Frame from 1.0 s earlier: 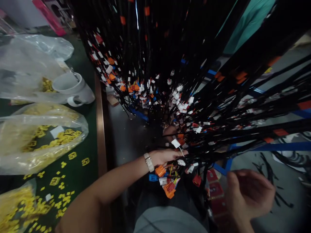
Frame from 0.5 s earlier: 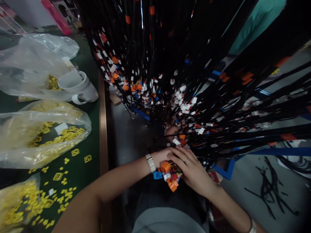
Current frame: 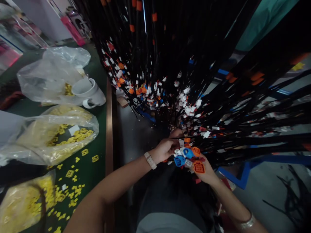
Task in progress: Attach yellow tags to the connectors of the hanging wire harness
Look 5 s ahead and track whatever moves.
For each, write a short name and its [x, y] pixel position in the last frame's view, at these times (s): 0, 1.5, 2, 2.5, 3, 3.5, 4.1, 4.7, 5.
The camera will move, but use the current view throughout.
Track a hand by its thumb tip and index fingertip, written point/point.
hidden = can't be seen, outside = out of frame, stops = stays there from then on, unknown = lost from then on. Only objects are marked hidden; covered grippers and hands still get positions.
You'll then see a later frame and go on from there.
wire harness end with a bunch of orange, blue and white connectors: [189, 159] [191, 158] [192, 156] [191, 157] [197, 151] stops
small yellow plastic tag: hidden hidden hidden hidden [161, 146] [186, 148] [185, 149] [184, 149] [186, 151]
small yellow plastic tag: hidden hidden hidden hidden [166, 142] [170, 144] [174, 145] stops
left hand: [179, 144]/[182, 142] [86, 131]/[78, 128] [81, 132]/[80, 132] [57, 117]/[67, 127] [165, 139]/[168, 137] [189, 142]/[187, 148] [185, 148]/[183, 148] [186, 147]/[183, 147] [186, 148]/[181, 150]
right hand: [184, 163]/[183, 155] [188, 163]/[188, 153] [187, 162]/[186, 153] [188, 163]/[187, 155] [192, 156]/[191, 148] stops

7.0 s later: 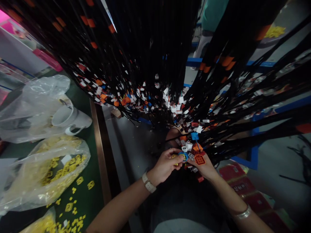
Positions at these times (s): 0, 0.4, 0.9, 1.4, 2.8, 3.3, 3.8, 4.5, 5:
wire harness end with a bunch of orange, blue and white connectors: [191, 151] [191, 153] [194, 154] [193, 154] [186, 147] stops
small yellow plastic tag: [173, 157] [174, 157] [175, 159] hidden [172, 149] [178, 154] [180, 155] [182, 157] [183, 158]
left hand: [185, 157]/[182, 153] [187, 157]/[182, 154] [188, 161]/[184, 156] [184, 159]/[183, 155] [176, 150]/[180, 149] [180, 155]/[187, 152] [182, 159]/[183, 149] stops
right hand: [185, 159]/[186, 151] [184, 161]/[184, 150] [186, 162]/[187, 152] [185, 161]/[186, 151] [181, 156]/[183, 154] [180, 157]/[183, 154] stops

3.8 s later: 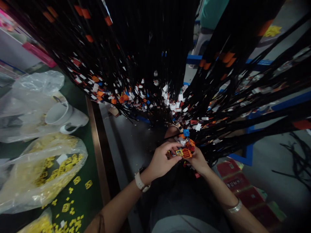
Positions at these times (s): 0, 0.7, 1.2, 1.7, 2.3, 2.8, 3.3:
wire harness end with a bunch of orange, blue and white connectors: [185, 146] [184, 146] [184, 146] [184, 147] [183, 148] [181, 151] [182, 151]
small yellow plastic tag: [179, 153] [182, 154] [183, 155] [185, 156] [184, 157] [186, 165] [187, 164]
left hand: [181, 157]/[182, 147] [183, 159]/[182, 152] [183, 158]/[186, 152] [184, 158]/[186, 153] [186, 162]/[184, 151] [189, 172]/[190, 159] [193, 171]/[191, 163]

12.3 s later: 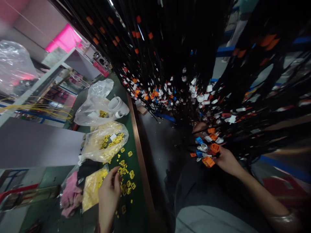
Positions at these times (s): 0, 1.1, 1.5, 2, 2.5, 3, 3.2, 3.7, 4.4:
small yellow plastic tag: [120, 171] [204, 140] [205, 142] [204, 142] [203, 144] [205, 144] [202, 143] [204, 142] [206, 143]
left hand: [121, 172]/[121, 168] [202, 139]/[204, 138] [202, 140]/[205, 141] [202, 142]/[204, 141] [202, 145]/[202, 146] [203, 145]/[206, 145] [199, 142]/[203, 142] [200, 142]/[204, 142] [204, 143]/[205, 144]
right hand: [210, 157]/[207, 151] [212, 153]/[203, 137] stops

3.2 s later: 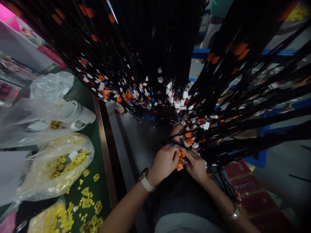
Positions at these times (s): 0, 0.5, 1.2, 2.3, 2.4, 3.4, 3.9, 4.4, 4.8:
wire harness end with a bunch of orange, blue and white connectors: [180, 159] [180, 159] [180, 159] [183, 159] [183, 159] [187, 156] [210, 151] [195, 159] [170, 136]
small yellow plastic tag: hidden hidden hidden hidden hidden hidden [201, 153] [179, 163] hidden
small yellow plastic tag: hidden hidden hidden hidden hidden [191, 167] [225, 160] [218, 177] [171, 146]
small yellow plastic tag: [179, 155] [181, 154] [183, 155] hidden hidden [196, 152] [191, 146] [184, 139] [177, 131]
left hand: [177, 154]/[180, 154] [177, 155]/[181, 154] [181, 155]/[182, 156] [186, 162]/[188, 158] [186, 162]/[188, 158] [171, 140]/[171, 138] [178, 150]/[179, 147] unknown
right hand: [189, 162]/[179, 148] [190, 161]/[179, 147] [190, 162]/[180, 147] [187, 160]/[181, 147] [187, 160]/[181, 147] [188, 159]/[187, 144] [200, 154]/[198, 147] [183, 171]/[184, 151] [168, 148]/[171, 120]

